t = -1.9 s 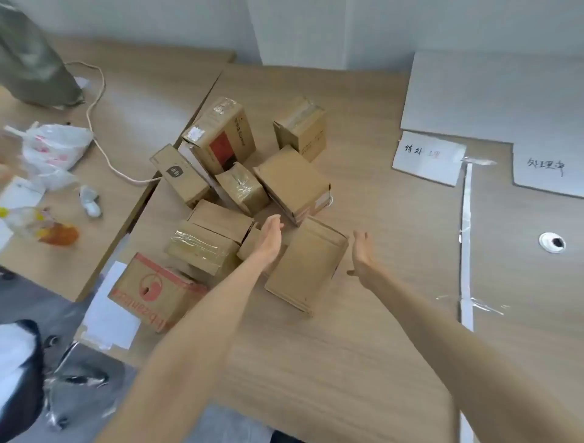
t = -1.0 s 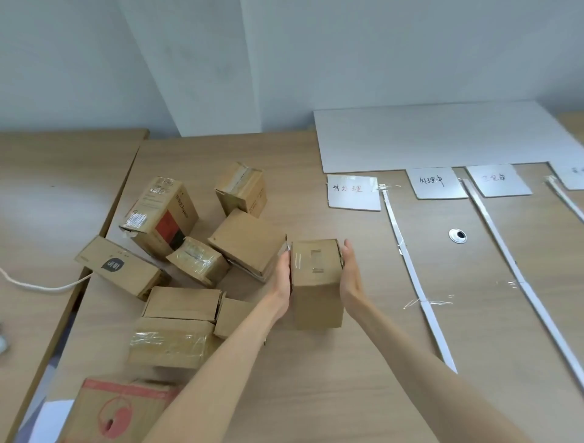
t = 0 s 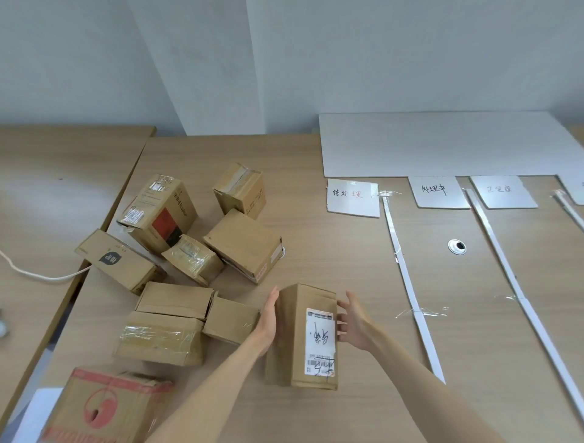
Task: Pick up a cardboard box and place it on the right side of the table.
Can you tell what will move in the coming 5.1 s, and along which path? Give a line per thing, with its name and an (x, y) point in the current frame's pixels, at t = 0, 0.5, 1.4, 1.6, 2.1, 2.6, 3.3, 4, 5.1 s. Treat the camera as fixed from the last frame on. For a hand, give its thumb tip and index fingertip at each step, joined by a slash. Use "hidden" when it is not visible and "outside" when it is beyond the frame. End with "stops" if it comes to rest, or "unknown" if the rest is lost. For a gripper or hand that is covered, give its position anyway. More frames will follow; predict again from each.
plain brown box with a white handwritten label: (308, 336) (307, 327) (327, 300) (326, 298) (333, 306) (427, 343) outside outside outside
left hand: (278, 289)/(282, 291) (274, 283)/(290, 297) (288, 278)/(279, 282) (282, 265)/(276, 266) (323, 273)/(340, 304) (400, 306)/(432, 338) outside outside outside
right hand: (347, 291)/(334, 301) (335, 279)/(319, 289) (375, 260)/(364, 266) (387, 281)/(380, 286) (368, 279)/(348, 286) (473, 317)/(428, 315) outside outside outside

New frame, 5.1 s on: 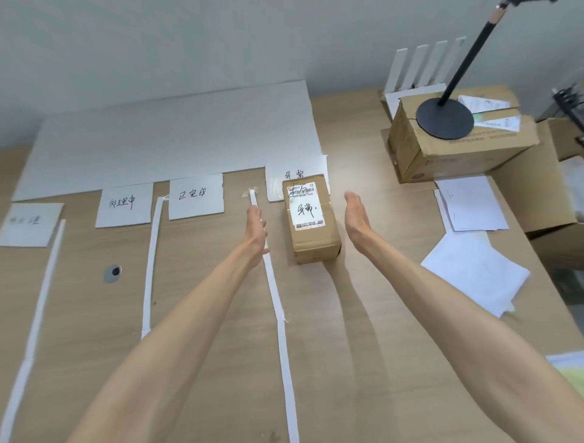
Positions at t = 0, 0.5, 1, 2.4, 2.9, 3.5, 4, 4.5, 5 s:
left hand: (256, 207)/(261, 207) outside/(43, 307) outside outside outside outside outside outside outside
right hand: (349, 192)/(343, 192) (147, 279)/(171, 262) outside outside outside outside outside outside outside

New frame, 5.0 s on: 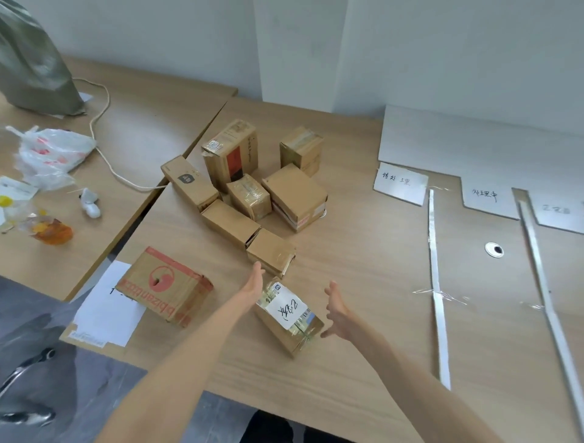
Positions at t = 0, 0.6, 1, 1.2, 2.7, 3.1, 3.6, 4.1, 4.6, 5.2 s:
tape-wrapped box with a green and white label: (288, 316) (301, 307) (321, 300) (347, 305) outside outside outside outside hidden hidden
left hand: (256, 265)/(263, 273) (263, 258)/(267, 272) (322, 266)/(317, 296) (341, 267)/(345, 302) outside outside outside (503, 302)/(472, 287) (287, 368)/(283, 347) (107, 340)/(121, 338)
right hand: (333, 281)/(326, 289) (354, 286)/(353, 291) (348, 279)/(331, 282) (377, 290)/(355, 295) outside outside outside (568, 276)/(531, 267) (337, 324)/(321, 315) (195, 263)/(197, 264)

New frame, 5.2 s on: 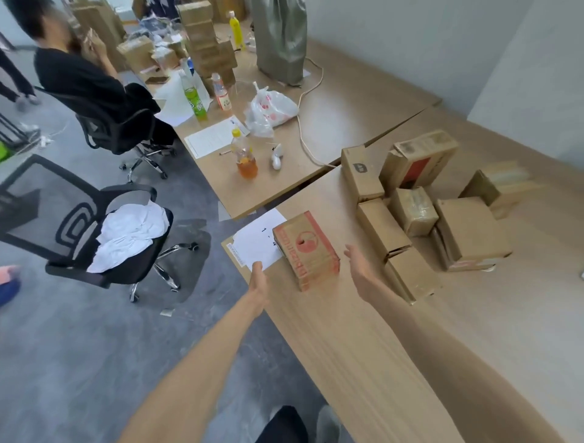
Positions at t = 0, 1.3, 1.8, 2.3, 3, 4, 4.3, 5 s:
box with red printed borders and a round red logo: (307, 249) (317, 241) (318, 266) (318, 283) (321, 273) (337, 266) (330, 263) (440, 357)
left hand: (261, 265)/(265, 268) (289, 214)/(305, 224) (292, 244)/(302, 238) (293, 247)/(304, 257) (302, 218)/(307, 229) (339, 228)/(336, 255) (333, 226)/(329, 254) (452, 304)/(425, 346)
right hand: (349, 244)/(345, 246) (351, 222)/(340, 228) (352, 240)/(338, 244) (347, 255)/(338, 261) (373, 253)/(368, 264) (391, 248)/(384, 260) (370, 251)/(348, 249) (517, 366)/(462, 342)

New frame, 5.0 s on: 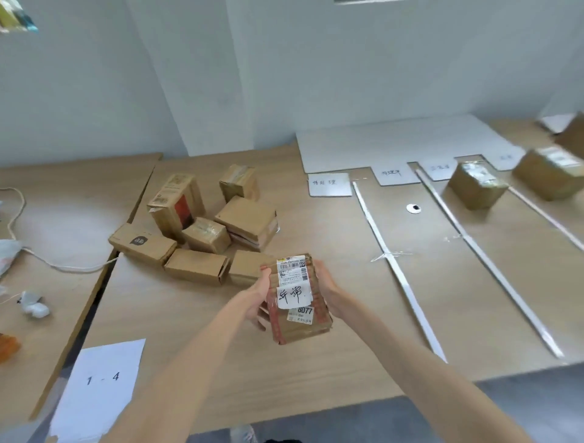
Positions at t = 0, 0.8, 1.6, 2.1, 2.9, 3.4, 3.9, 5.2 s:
box with red printed borders and a round red logo: (297, 299) (565, 282) outside outside outside outside hidden hidden
left hand: (269, 265)/(284, 303) (558, 251)/outside outside outside outside (573, 224)/(549, 226) (465, 333)/(439, 333) (234, 270)/(242, 281)
right hand: (316, 261)/(292, 278) outside outside outside outside outside/(579, 199) (483, 267)/(462, 274) (275, 238)/(273, 244)

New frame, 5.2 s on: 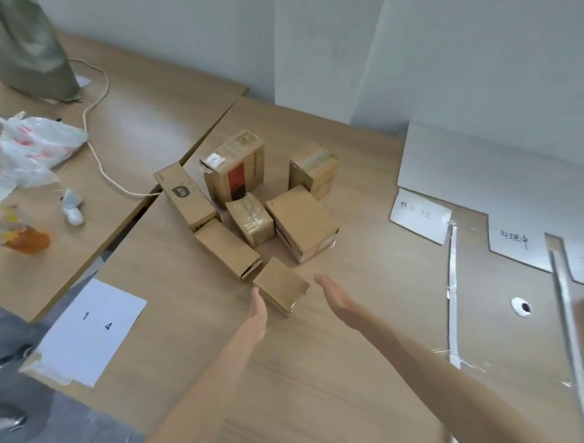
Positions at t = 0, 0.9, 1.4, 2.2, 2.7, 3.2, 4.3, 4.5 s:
small brown box with a white handwritten label: (281, 286) (300, 288) (304, 322) (299, 315) (305, 309) (305, 300) (398, 316) (453, 352)
left hand: (254, 286)/(260, 296) (272, 264)/(283, 268) (284, 302)/(305, 310) (283, 273)/(286, 275) (282, 276)/(276, 288) (300, 261)/(305, 275) (387, 291)/(399, 303) (454, 331)/(475, 360)
right hand: (318, 278)/(313, 278) (326, 275)/(308, 283) (337, 309)/(322, 310) (333, 298)/(330, 298) (339, 271)/(337, 273) (338, 301)/(317, 303) (431, 318)/(404, 314) (497, 362)/(462, 349)

